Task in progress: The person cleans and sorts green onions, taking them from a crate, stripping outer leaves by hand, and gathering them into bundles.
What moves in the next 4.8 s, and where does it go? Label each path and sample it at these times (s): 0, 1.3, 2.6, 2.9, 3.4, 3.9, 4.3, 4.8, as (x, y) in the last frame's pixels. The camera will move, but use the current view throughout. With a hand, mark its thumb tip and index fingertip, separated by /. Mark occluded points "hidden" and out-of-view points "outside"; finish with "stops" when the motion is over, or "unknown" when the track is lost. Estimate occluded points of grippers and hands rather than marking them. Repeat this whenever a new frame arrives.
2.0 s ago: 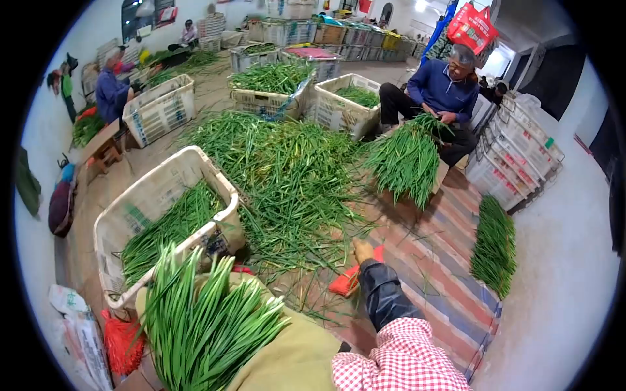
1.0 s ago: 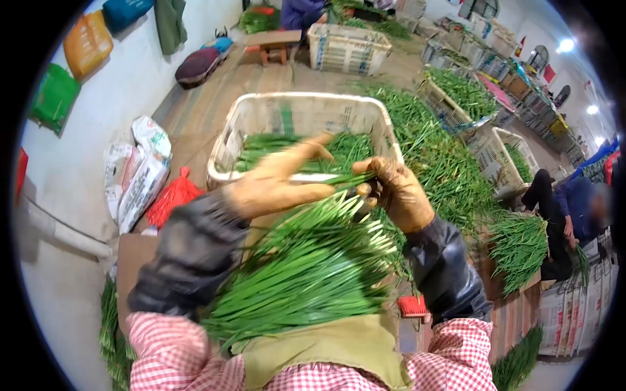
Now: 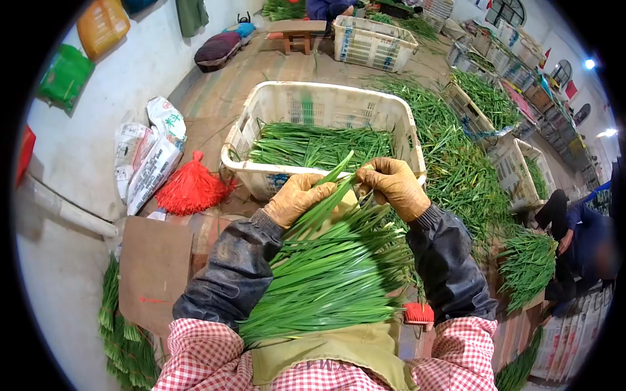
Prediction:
bundle of green onions: (323, 186) (317, 178) (319, 191) (346, 190) (331, 181) (346, 201) (349, 206) (348, 205)
left hand: (336, 186)/(341, 187) (319, 177)/(318, 168) (327, 196)/(329, 185) (372, 206)/(377, 181) (342, 199)/(351, 193) (361, 215)/(360, 211) (363, 215)/(370, 210) (361, 215)/(361, 215)
right hand: (359, 171)/(359, 178) (353, 159)/(351, 168) (412, 238)/(411, 240) (419, 182)/(416, 179) (389, 194)/(388, 193) (387, 199)/(388, 195) (401, 179)/(394, 185) (408, 189)/(409, 185)

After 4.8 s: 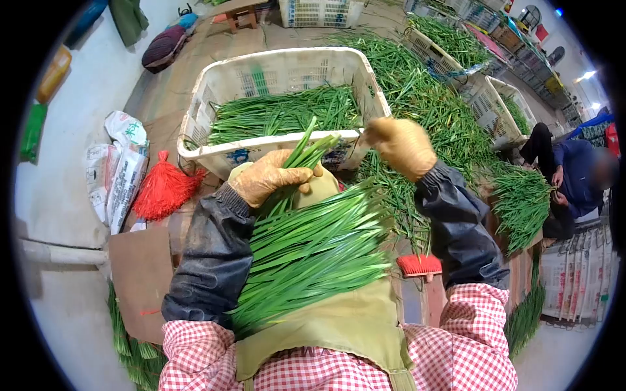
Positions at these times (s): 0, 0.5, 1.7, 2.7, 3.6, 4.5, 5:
bundle of green onions: (298, 166) (289, 156) (308, 169) (323, 172) (253, 178) (286, 181) (289, 178)
left hand: (313, 174)/(317, 174) (307, 165)/(314, 164) (325, 171)/(332, 167) (320, 186)/(316, 149) (269, 164)/(277, 148) (305, 185)/(313, 167) (303, 183)/(309, 164)
right hand: (367, 135)/(368, 132) (372, 164)/(366, 159) (420, 107)/(408, 111) (353, 131)/(340, 136) (423, 119)/(431, 115) (338, 183)/(335, 178) (418, 106)/(419, 106)

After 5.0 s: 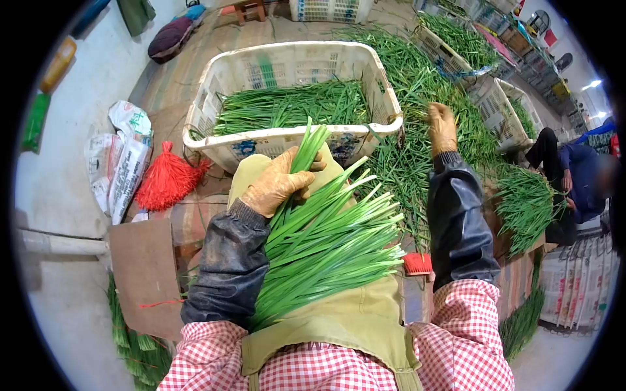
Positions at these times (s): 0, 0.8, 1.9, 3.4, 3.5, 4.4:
bundle of green onions: (299, 171) (310, 180) (283, 184) (285, 176) (285, 181) (293, 196)
left hand: (313, 177)/(320, 157) (329, 181)/(330, 171) (295, 185)/(307, 180) (305, 171)/(306, 157) (308, 180)/(311, 160) (312, 188)/(320, 180)
right hand: (430, 104)/(430, 104) (379, 207)/(371, 198) (503, 155)/(490, 145) (380, 188)/(372, 174) (357, 186)/(351, 185) (447, 158)/(443, 156)

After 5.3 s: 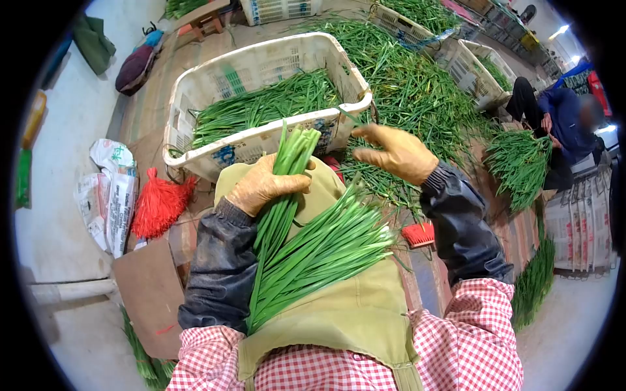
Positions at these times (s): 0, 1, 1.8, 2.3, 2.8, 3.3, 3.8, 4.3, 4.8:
bundle of green onions: (284, 186) (283, 193) (259, 190) (263, 195) (253, 199) (251, 194) (252, 196) (258, 206) (255, 202)
left hand: (307, 183)/(311, 168) (289, 181)/(310, 167) (258, 171)/(287, 138) (261, 172)/(290, 161) (246, 180)/(282, 162) (249, 175)/(279, 160) (249, 177)/(282, 162) (250, 194)/(289, 168) (251, 183)/(286, 173)
right hand: (356, 154)/(359, 137) (340, 195)/(344, 198) (345, 136)/(350, 145) (354, 179)/(355, 173) (371, 189)/(363, 185) (367, 165)/(362, 167) (416, 136)/(404, 147) (342, 146)/(344, 151) (369, 181)/(368, 184)

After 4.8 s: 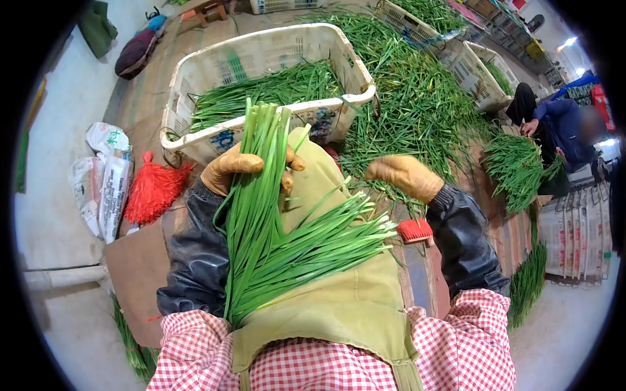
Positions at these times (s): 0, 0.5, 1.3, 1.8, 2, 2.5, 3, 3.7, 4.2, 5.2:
bundle of green onions: (256, 184) (246, 183) (251, 181) (240, 184) (236, 190) (259, 190) (236, 182) (255, 187) (277, 188) (227, 186)
left hand: (254, 163)/(289, 156) (240, 158)/(280, 136) (243, 156)/(285, 144) (226, 163)/(272, 150) (220, 175)/(267, 153) (252, 179)/(291, 153) (225, 156)/(270, 129) (248, 165)/(299, 137) (278, 177)/(308, 160) (213, 155)/(258, 130)
right hand: (371, 170)/(369, 174) (407, 144)/(404, 155) (436, 111)/(418, 111) (387, 178)/(379, 172) (390, 143)/(385, 145) (334, 122)/(330, 122) (379, 191)/(378, 185) (351, 189)/(345, 179) (328, 139)/(324, 147) (365, 159)/(363, 146)

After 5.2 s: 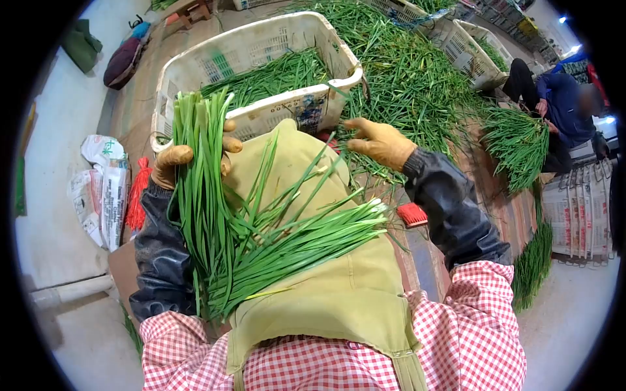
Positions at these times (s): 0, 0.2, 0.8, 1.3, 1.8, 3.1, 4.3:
bundle of green onions: (201, 181) (198, 184) (179, 166) (285, 168) (254, 160) (281, 177) (275, 181)
left hand: (182, 151)/(229, 122) (184, 154)/(224, 126) (162, 141)/(218, 109) (294, 165)/(324, 124) (251, 133)/(285, 114) (280, 160)/(322, 147) (266, 164)/(317, 144)
right hand: (350, 142)/(348, 129) (382, 173)/(374, 167) (410, 131)/(409, 148) (340, 81)/(334, 105) (377, 175)/(375, 175) (404, 207)/(403, 200) (379, 168)/(382, 175)

